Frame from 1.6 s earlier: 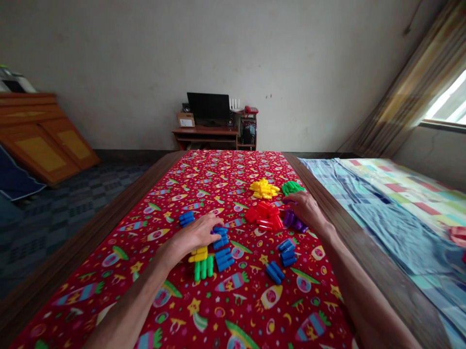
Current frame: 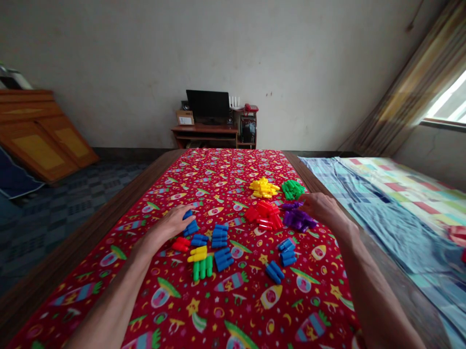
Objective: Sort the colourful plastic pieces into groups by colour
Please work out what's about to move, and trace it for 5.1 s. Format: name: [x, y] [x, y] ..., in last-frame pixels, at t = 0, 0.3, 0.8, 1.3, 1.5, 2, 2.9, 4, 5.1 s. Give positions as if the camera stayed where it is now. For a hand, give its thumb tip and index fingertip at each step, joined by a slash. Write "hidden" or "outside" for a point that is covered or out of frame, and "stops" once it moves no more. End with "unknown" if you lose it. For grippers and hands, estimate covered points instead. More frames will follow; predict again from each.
blue plastic piece: [188, 215] [187, 216] [224, 210] [241, 220] [259, 207] [266, 255] [266, 255] [277, 257] hidden
blue plastic piece: [191, 229] [191, 229] [191, 229] [191, 229] [195, 228] [201, 228] [249, 268] hidden hidden
blue plastic piece: [274, 271] [274, 271] [274, 271] [274, 271] [274, 271] [274, 271] [274, 271] [276, 278] [284, 264]
left hand: [192, 216]/[193, 207] [191, 219]/[193, 209] [228, 214]/[226, 199] [242, 220]/[243, 211] [223, 217]/[225, 210] [205, 233]/[211, 221] [226, 230]/[230, 216] [283, 270]/[281, 247] [283, 277]/[279, 237]
right hand: [302, 207]/[300, 205] [303, 200]/[301, 202] [257, 222]/[251, 211] [243, 230]/[238, 215] [262, 216]/[259, 204] [266, 237]/[273, 242] [260, 218]/[260, 227] [286, 243]/[277, 235] [296, 265]/[282, 242]

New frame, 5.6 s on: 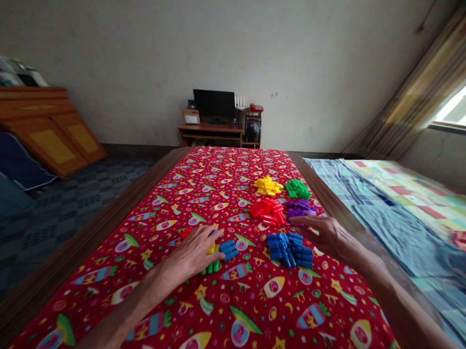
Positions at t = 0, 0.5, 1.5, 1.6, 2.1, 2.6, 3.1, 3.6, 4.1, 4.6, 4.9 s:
blue plastic piece: [229, 250] [229, 250] [269, 245] hidden hidden hidden hidden hidden hidden hidden hidden
yellow plastic piece: [213, 249] [209, 238] [201, 248] [201, 248] [208, 251] [236, 223] [257, 196] [270, 179] hidden hidden hidden
green plastic piece: [212, 267] [212, 267] [212, 267] [212, 267] [212, 267] [212, 267] [216, 255] [220, 239] [235, 202] [274, 194] [284, 183]
red plastic piece: [187, 234] [187, 234] [187, 234] [187, 234] [197, 248] [212, 236] [211, 239] [211, 241] [222, 210] [242, 206] [248, 203]
left hand: [224, 251]/[224, 233] [217, 238]/[222, 218] [266, 251]/[272, 239] [260, 248]/[265, 239] [199, 260]/[208, 241] [221, 237]/[225, 232] [216, 272]/[226, 258] [223, 248]/[221, 243] [236, 211]/[234, 207] [248, 206]/[246, 198] [256, 206]/[254, 197]

